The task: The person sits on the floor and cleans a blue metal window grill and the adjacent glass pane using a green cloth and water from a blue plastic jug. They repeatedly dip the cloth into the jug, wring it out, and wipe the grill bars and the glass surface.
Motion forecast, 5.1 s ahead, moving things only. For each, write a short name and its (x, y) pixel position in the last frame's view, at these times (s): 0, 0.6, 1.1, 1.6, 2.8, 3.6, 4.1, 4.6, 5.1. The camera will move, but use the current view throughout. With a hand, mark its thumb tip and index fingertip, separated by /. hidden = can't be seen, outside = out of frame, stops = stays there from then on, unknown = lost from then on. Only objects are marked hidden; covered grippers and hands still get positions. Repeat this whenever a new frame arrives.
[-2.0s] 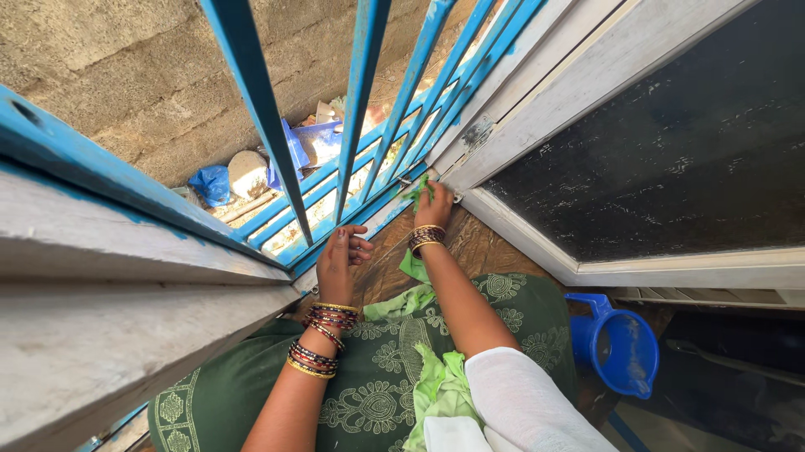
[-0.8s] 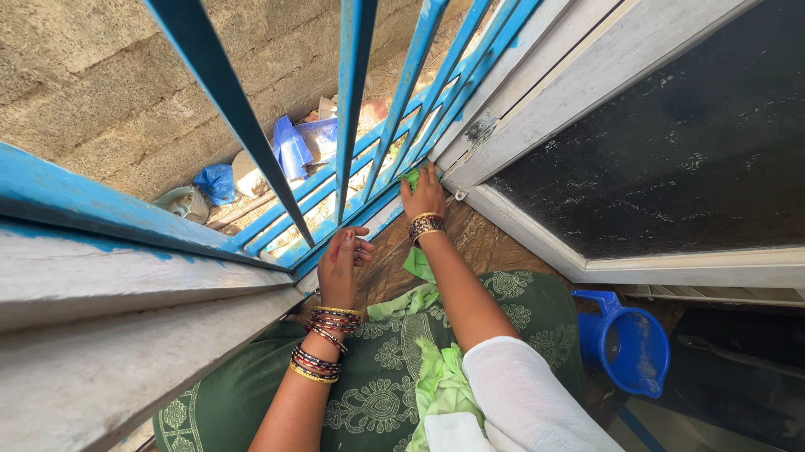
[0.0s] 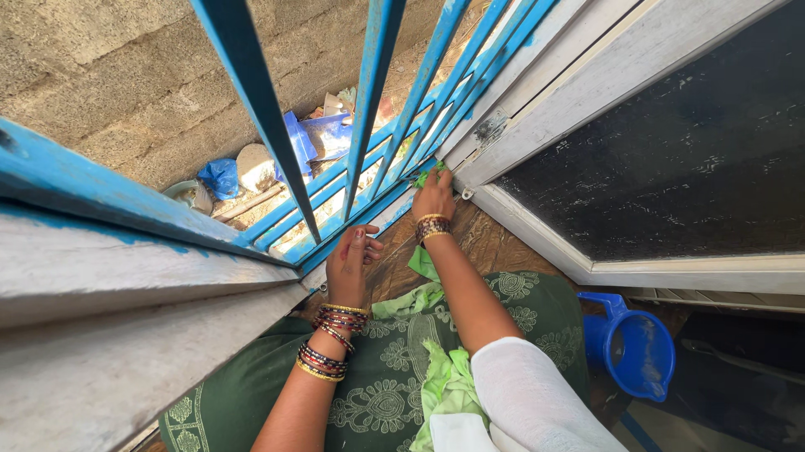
wet green cleaning cloth: (426, 173) (423, 181) (426, 190) (411, 217) (430, 213) (428, 179) (420, 207) (412, 240) (422, 182)
left hand: (358, 231)/(378, 234) (364, 234)/(379, 235) (366, 238)/(378, 238) (370, 242)/(375, 243) (390, 256)/(387, 249) (394, 258)/(389, 250) stops
right hand: (420, 193)/(436, 170) (431, 195)/(439, 166) (438, 207)/(430, 179) (420, 217)/(406, 199) (438, 200)/(446, 195) (414, 182)/(437, 172) (424, 193)/(432, 193) (422, 238)/(418, 224) (415, 195)/(433, 175)

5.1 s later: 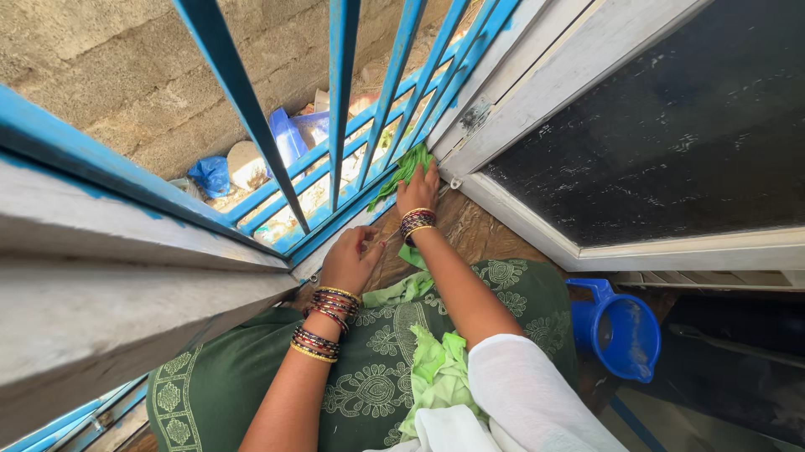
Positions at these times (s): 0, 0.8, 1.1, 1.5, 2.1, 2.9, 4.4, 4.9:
wet green cleaning cloth: (410, 167) (410, 171) (406, 175) (419, 172) (417, 193) (418, 185) (379, 239) (382, 242)
left hand: (384, 244)/(375, 233) (386, 247)/(377, 234) (388, 246)/(380, 234) (391, 245)/(382, 233) (391, 249)/(381, 236) (389, 247)/(377, 236) (365, 226)/(372, 235) (364, 226)/(360, 227)
right hand: (403, 181)/(420, 160) (404, 182)/(428, 157) (403, 179)/(424, 153) (409, 190)/(431, 157) (426, 195)/(418, 174) (425, 189)/(422, 166) (397, 226)/(392, 230) (386, 236)/(377, 217)

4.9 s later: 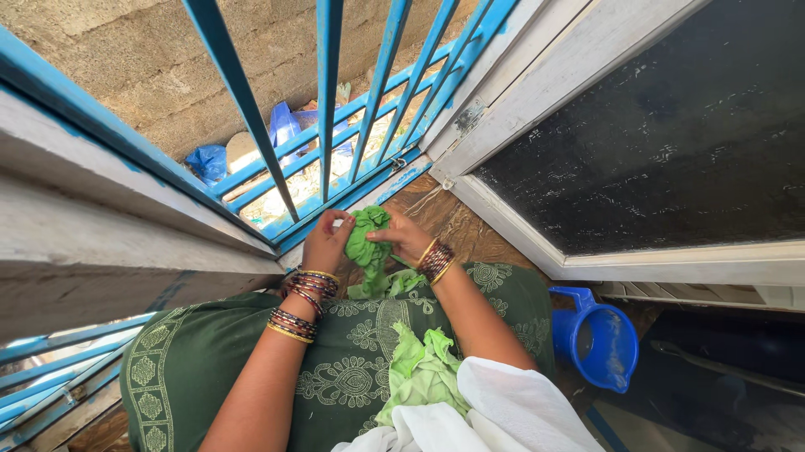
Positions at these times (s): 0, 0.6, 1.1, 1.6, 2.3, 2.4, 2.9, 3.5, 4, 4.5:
wet green cleaning cloth: (369, 239) (406, 177) (418, 160) (413, 164) (424, 159) (424, 163) (393, 183) (425, 164) (407, 176) (388, 190)
left hand: (353, 221)/(349, 222) (364, 232)/(352, 220) (367, 238)/(359, 227) (369, 236)/(363, 224) (369, 238)/(362, 228) (370, 237)/(362, 226) (371, 238)/(362, 228) (372, 240)/(364, 228) (359, 229)/(351, 226) (325, 207)/(333, 218)
right hand: (372, 232)/(365, 213) (376, 201)/(413, 167) (414, 180)/(423, 161) (414, 179)/(417, 166) (407, 173)/(422, 160) (410, 170)/(422, 158) (390, 185)/(393, 180) (410, 177)/(417, 161) (347, 219)/(354, 212) (387, 197)/(386, 181)

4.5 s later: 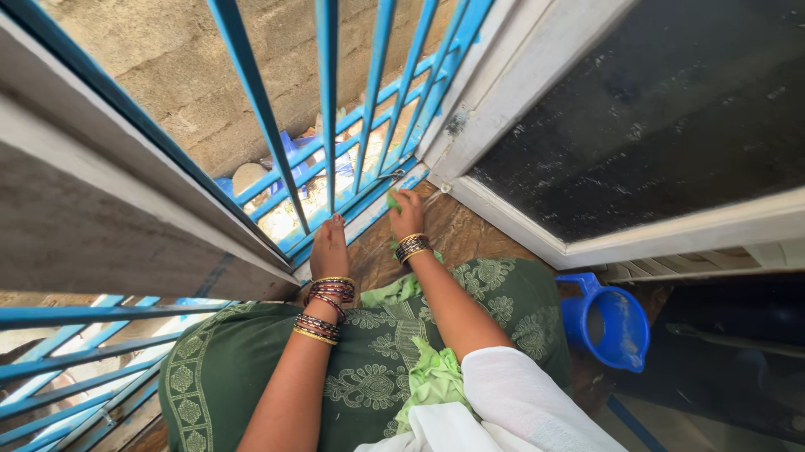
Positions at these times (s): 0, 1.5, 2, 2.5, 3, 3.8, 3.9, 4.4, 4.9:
wet green cleaning cloth: (394, 201) (592, 305) (610, 325) (630, 346) hidden hidden hidden hidden (607, 334)
left hand: (335, 218)/(343, 229) (520, 289)/(527, 281) (596, 332)/(614, 339) (608, 321)/(616, 321) (602, 311)/(609, 311) (605, 310)/(616, 306) stops
right hand: (393, 208)/(391, 192) (599, 314)/(604, 305) (564, 341)/(563, 333) (628, 349)/(635, 338) (580, 336)/(573, 324) (592, 342)/(584, 325) (579, 338)/(572, 324) (574, 337)/(570, 330) (616, 337)/(617, 334)

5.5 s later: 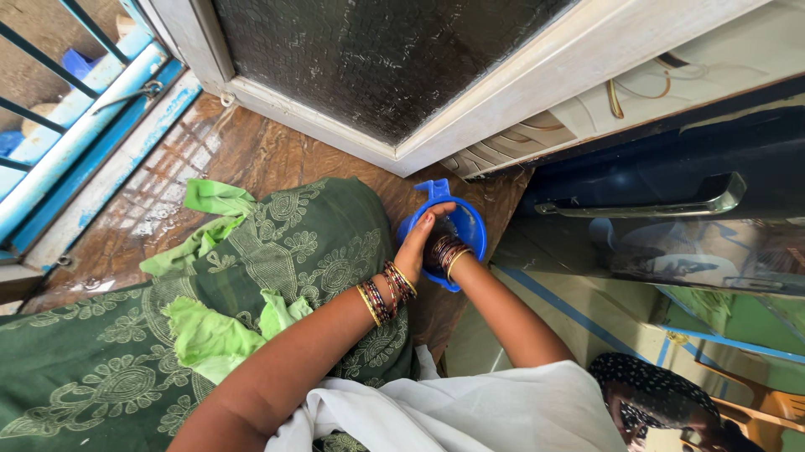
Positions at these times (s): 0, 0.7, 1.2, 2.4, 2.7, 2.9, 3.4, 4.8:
wet green cleaning cloth: hidden hidden (486, 241) hidden hidden hidden (482, 247) (455, 243)
left hand: (428, 215)/(452, 209) (430, 216)/(457, 217) (455, 248)/(455, 231) (446, 225)/(455, 216) (443, 223)/(453, 212) (444, 221)/(454, 213) (439, 219)/(455, 216) (444, 226)/(454, 223)
right hand: (429, 251)/(423, 242) (435, 250)/(433, 242) (503, 241)/(502, 229) (426, 237)/(428, 222) (427, 243)/(423, 233) (434, 245)/(427, 231) (498, 252)/(502, 238) (476, 240)/(480, 238)

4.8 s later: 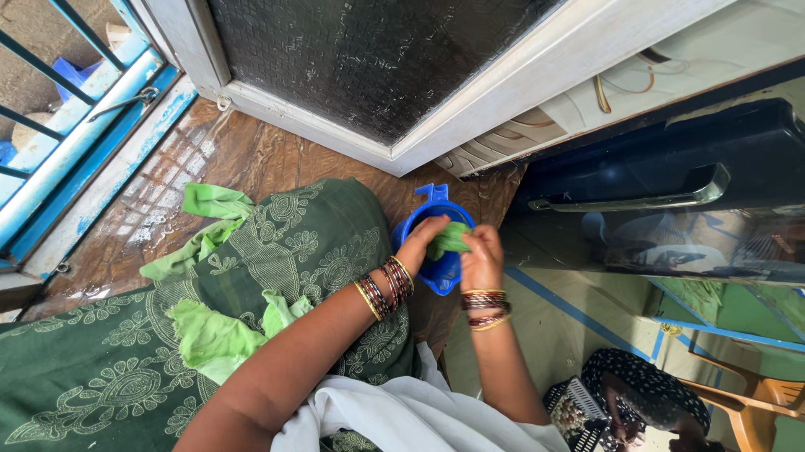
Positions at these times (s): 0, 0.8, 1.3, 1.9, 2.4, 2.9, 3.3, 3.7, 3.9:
wet green cleaning cloth: (449, 239) (448, 252) (448, 259) (453, 248) (454, 244) (456, 239) (385, 192) (142, 212) (161, 204)
left hand: (438, 222)/(448, 219) (451, 226)/(454, 219) (454, 232)/(448, 216) (449, 230)/(456, 217) (451, 226)/(459, 220) (463, 250)/(457, 223) (357, 277)/(352, 218) (120, 224)/(113, 195) (169, 220)/(146, 194)
right hand: (469, 235)/(474, 233) (461, 234)/(452, 229) (457, 243)/(450, 227) (468, 221)/(458, 225) (453, 206)/(450, 224) (453, 212)/(454, 219) (376, 205)/(388, 170) (118, 212)/(124, 189) (164, 206)/(167, 189)

